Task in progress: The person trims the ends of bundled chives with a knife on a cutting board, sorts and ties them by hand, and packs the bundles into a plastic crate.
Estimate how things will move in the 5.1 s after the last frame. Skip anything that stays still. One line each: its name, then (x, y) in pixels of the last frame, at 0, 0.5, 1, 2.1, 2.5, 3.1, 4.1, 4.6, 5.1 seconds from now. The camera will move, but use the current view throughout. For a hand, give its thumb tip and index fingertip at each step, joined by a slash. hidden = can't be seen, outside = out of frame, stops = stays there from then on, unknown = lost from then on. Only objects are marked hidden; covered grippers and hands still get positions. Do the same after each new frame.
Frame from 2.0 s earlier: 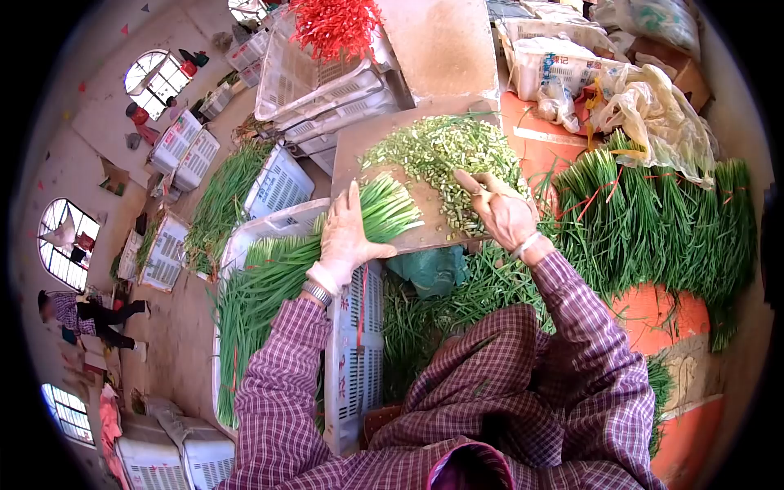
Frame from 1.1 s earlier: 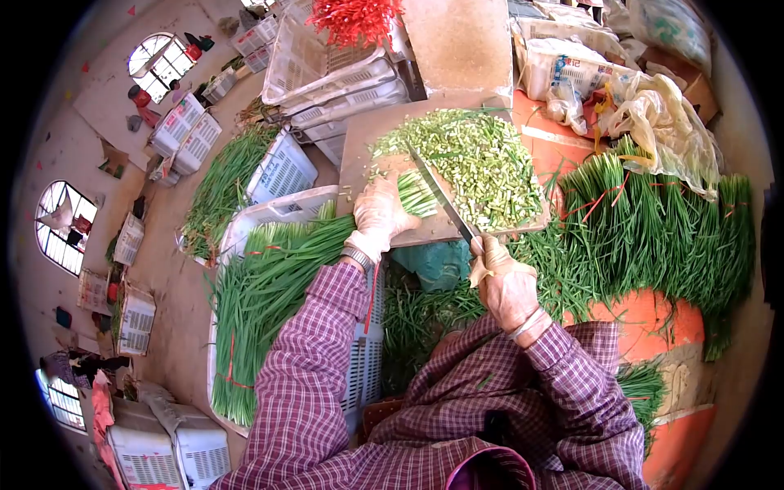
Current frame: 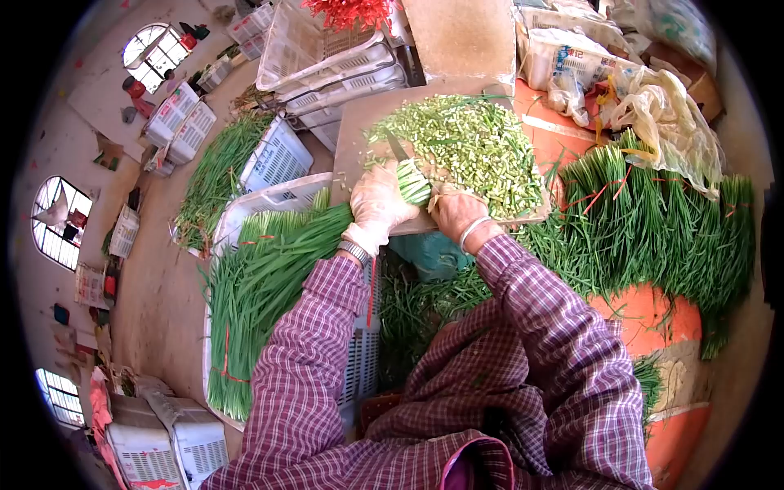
knife with wooden handle: (414, 171) (435, 190) (445, 184) stops
chive bundle with red tie: (318, 235) (318, 236) (324, 252) (254, 306) (235, 317) (233, 291) (339, 279) (354, 270) (351, 281)
left hand: (411, 205)/(393, 172) (412, 211)/(390, 164) (405, 263)/(384, 239) (236, 317)/(272, 265) (213, 329)/(248, 279) (242, 314)/(266, 267) (394, 343)/(362, 288) (405, 342)/(375, 295) (390, 339)/(375, 291)
right hand: (430, 198)/(443, 198) (457, 213)/(464, 214) (391, 214)/(364, 163) (402, 302)/(402, 283) (507, 267)/(511, 259) (454, 322)/(459, 317) (243, 308)/(211, 277) (295, 264)/(310, 246) (399, 306)/(386, 283)

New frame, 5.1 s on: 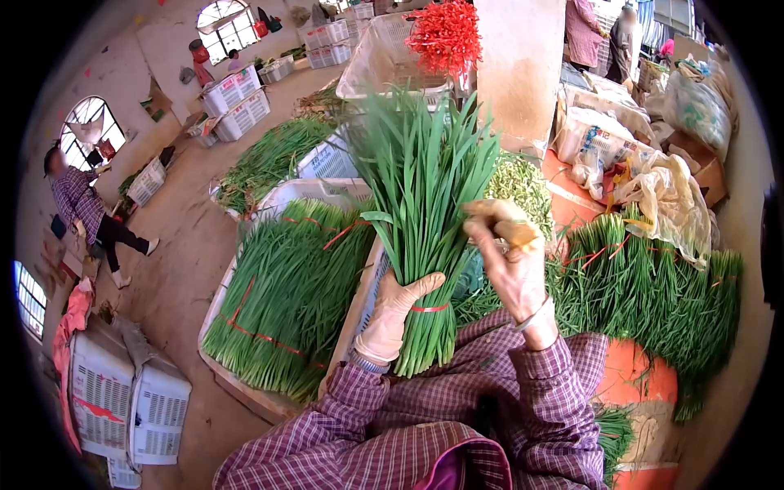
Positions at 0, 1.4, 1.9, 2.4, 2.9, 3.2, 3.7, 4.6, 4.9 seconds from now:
chive bundle with red tie: (423, 233) (431, 243) (423, 236) (429, 243) (436, 246) (437, 246) (445, 251) (415, 218) (499, 208)
left hand: (442, 277)/(432, 250) (420, 264)/(417, 242) (419, 269)/(413, 251) (436, 281)/(426, 256) (437, 282)/(424, 255) (442, 286)/(428, 255) (446, 289)/(432, 258) (415, 235)/(411, 221) (465, 264)/(458, 211)
right hand: (471, 228)/(469, 211) (453, 226)/(448, 222) (568, 184)/(580, 165) (469, 182)/(489, 187) (499, 166)/(493, 171) (471, 184)/(486, 192) (469, 187)/(483, 205) (505, 253)/(533, 216) (482, 271)/(482, 249)

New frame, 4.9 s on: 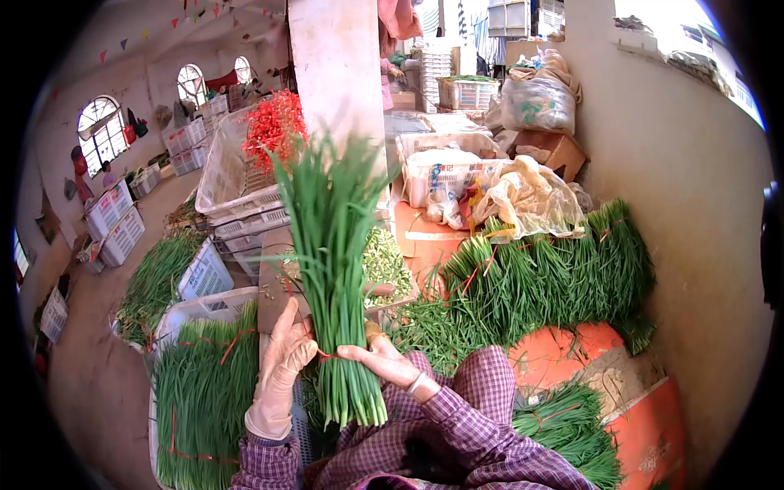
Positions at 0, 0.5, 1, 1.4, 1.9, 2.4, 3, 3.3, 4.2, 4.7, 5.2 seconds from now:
chive bundle with red tie: (336, 288) (331, 355) (303, 356) (304, 367) (284, 377) (302, 386) (170, 399) (110, 375) (240, 367) (230, 367) hidden
left hand: (307, 348)/(298, 305) (337, 376)/(365, 338) (293, 319)/(283, 283) (279, 368)/(260, 298) (293, 361)/(290, 330) (319, 374)/(309, 339) (170, 353)/(182, 336) (128, 357)/(109, 323) (226, 342)/(231, 338) (218, 373)/(205, 354) (307, 367)/(289, 342)
right hand: (337, 345)/(338, 325) (360, 322)/(337, 341) (307, 371)/(321, 306) (322, 365)/(310, 339) (320, 309)/(326, 298) (263, 297)/(262, 291) (507, 156)/(509, 143) (456, 275)/(460, 266) (487, 348)/(490, 345) (486, 333)/(488, 329) (492, 359)/(499, 349)

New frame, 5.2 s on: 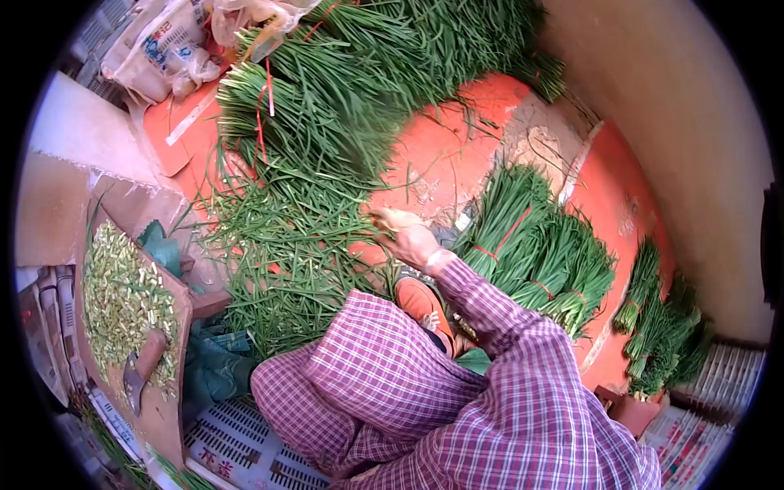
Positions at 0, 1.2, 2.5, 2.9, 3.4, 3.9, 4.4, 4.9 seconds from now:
knife with wooden handle: (142, 367) (142, 367) (142, 367) (142, 367) (142, 349) (133, 338) (166, 367) (167, 356)
chive bundle with red tie: (496, 227) (535, 202) hidden hidden outside outside stops
left hand: (233, 489)/outside (272, 415)/(183, 351) unknown
right hand: (373, 236)/(372, 214) (488, 201)/(516, 141) outside outside (145, 367)/(136, 353) (149, 403)/(148, 386) (182, 436)/(170, 425) (178, 435)/(171, 421)

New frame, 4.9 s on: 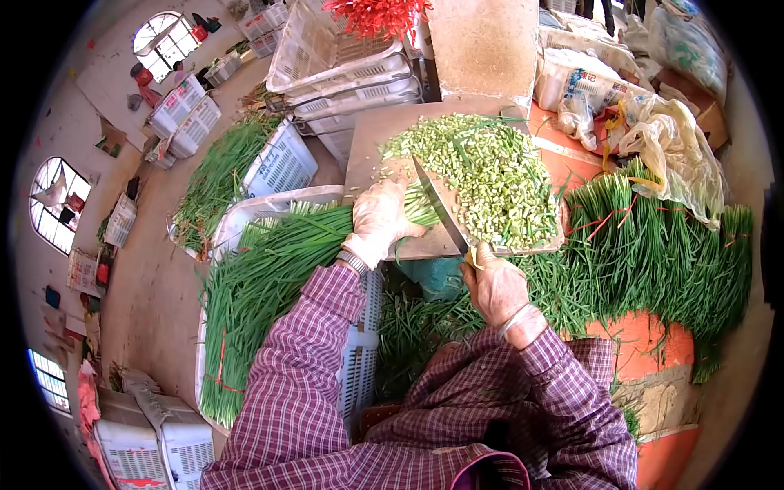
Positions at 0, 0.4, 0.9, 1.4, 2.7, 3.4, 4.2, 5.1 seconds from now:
knife with wooden handle: (451, 224) (436, 200) (456, 175) (475, 205) stops
chive bundle with red tie: (311, 245) (311, 245) (308, 248) (282, 269) (356, 328) (423, 285) (386, 319) (347, 334)
left hand: (420, 234)/(402, 188) (421, 232)/(404, 196) (425, 234)/(396, 159) (412, 315)/(403, 290) (352, 374)/(351, 335) (411, 395)/(377, 308) (363, 347)/(361, 311) (360, 376)/(336, 337)
right hand: (462, 265)/(477, 256) (444, 232)/(457, 228) (469, 197)/(478, 181) (357, 250)/(341, 206) (398, 321)/(395, 313) (409, 351)/(426, 314) (417, 333)/(419, 314) (480, 328)/(485, 319)

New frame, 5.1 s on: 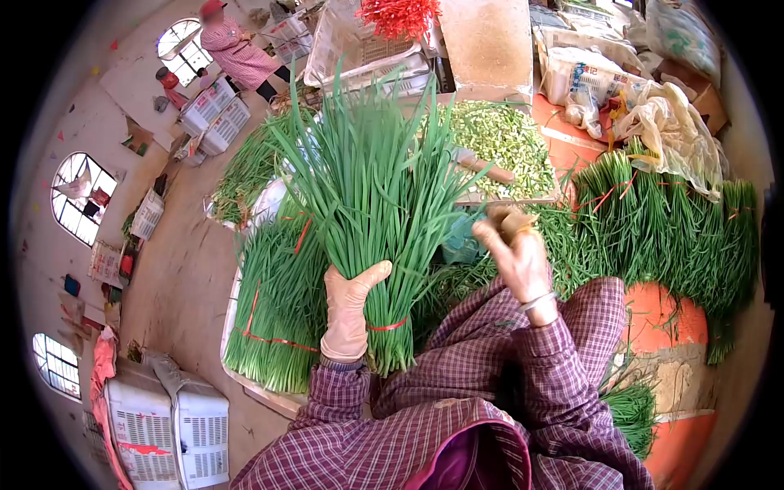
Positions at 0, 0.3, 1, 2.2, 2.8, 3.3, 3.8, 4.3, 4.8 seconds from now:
chive bundle with red tie: (380, 233) (387, 235) (390, 236) (420, 250) (429, 251) (425, 237) (444, 243) (386, 236) (376, 252)
left hand: (388, 268)/(370, 239) (400, 272)/(380, 242) (402, 275)/(382, 245) (435, 285)/(417, 254) (431, 285)/(414, 251) (423, 253)/(416, 231) (390, 219)/(410, 200) (387, 280)/(352, 216) (381, 231)/(357, 185)
right hand: (482, 221)/(488, 222) (460, 178)/(458, 171) (433, 221)/(457, 226) (443, 228)/(461, 221) (474, 208)/(479, 197) (462, 237)/(499, 198) (490, 200)/(496, 197) (483, 225)/(449, 221) (405, 273)/(450, 193)

